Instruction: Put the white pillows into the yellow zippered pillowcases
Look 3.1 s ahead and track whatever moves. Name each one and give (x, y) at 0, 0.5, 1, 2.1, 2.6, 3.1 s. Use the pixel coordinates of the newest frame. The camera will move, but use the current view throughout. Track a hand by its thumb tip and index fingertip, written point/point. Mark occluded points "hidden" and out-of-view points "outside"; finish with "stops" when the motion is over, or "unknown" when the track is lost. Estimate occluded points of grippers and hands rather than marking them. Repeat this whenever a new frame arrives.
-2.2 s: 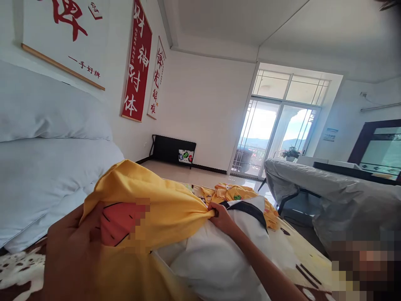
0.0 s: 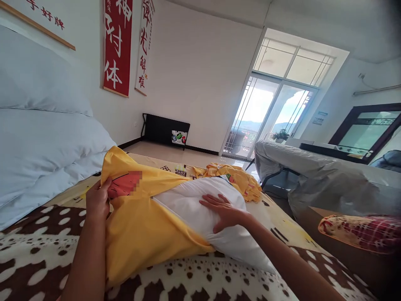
yellow carrot-print pillowcase: (143, 216) (131, 221) (134, 222) (134, 226) (141, 223) (147, 221)
white pillow: (210, 216) (210, 208) (206, 208) hidden (209, 217) (209, 217)
left hand: (113, 176)/(113, 177) (200, 236)/(202, 230) (205, 244)/(202, 235) (195, 219)/(198, 216) (212, 251)/(217, 253) (220, 269)/(214, 262)
right hand: (213, 232)/(199, 202) (198, 220)/(188, 201) (214, 226)/(204, 220) unknown

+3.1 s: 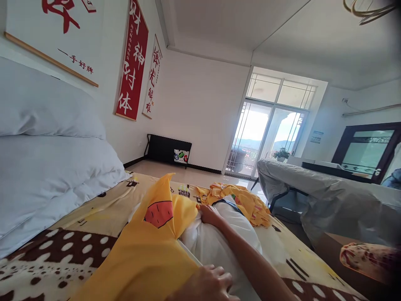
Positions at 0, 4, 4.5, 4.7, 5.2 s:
yellow carrot-print pillowcase: (154, 247) (216, 266) (193, 223) (188, 230) (190, 233)
white pillow: (219, 242) (219, 297) (194, 288) (188, 284) (186, 292)
right hand: (200, 216)/(199, 213) (254, 251)/(239, 249) (223, 216)/(223, 208) unknown

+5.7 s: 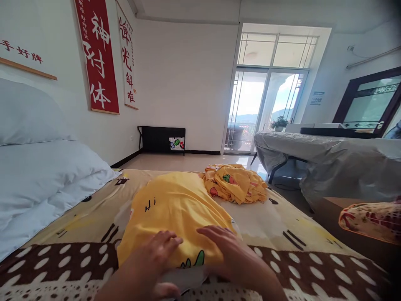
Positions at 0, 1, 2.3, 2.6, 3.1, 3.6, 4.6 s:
yellow carrot-print pillowcase: (175, 217) (180, 226) (179, 244) (180, 247) (176, 251) (177, 247) (181, 251)
left hand: (173, 277)/(179, 239) (140, 282)/(152, 282) outside outside outside outside outside
right hand: (205, 258)/(198, 227) (233, 259)/(226, 263) (262, 283)/(245, 252) (260, 284)/(244, 251) (260, 280)/(243, 254) (252, 298)/(241, 286) unknown

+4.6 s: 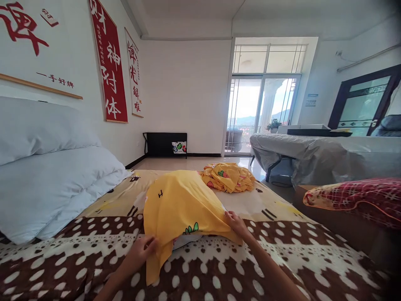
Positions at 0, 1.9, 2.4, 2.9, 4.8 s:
left hand: (159, 238)/(153, 250) (154, 223)/(153, 226) (154, 207)/(153, 218) (153, 212)/(151, 223) unknown

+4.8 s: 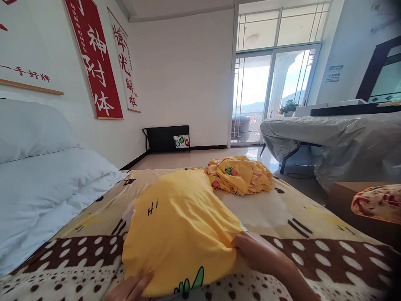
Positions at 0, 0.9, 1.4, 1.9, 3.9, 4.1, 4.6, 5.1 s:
yellow carrot-print pillowcase: hidden (178, 215) (178, 193) (168, 191) stops
white pillow: hidden (193, 267) (193, 267) (179, 245) (199, 239) stops

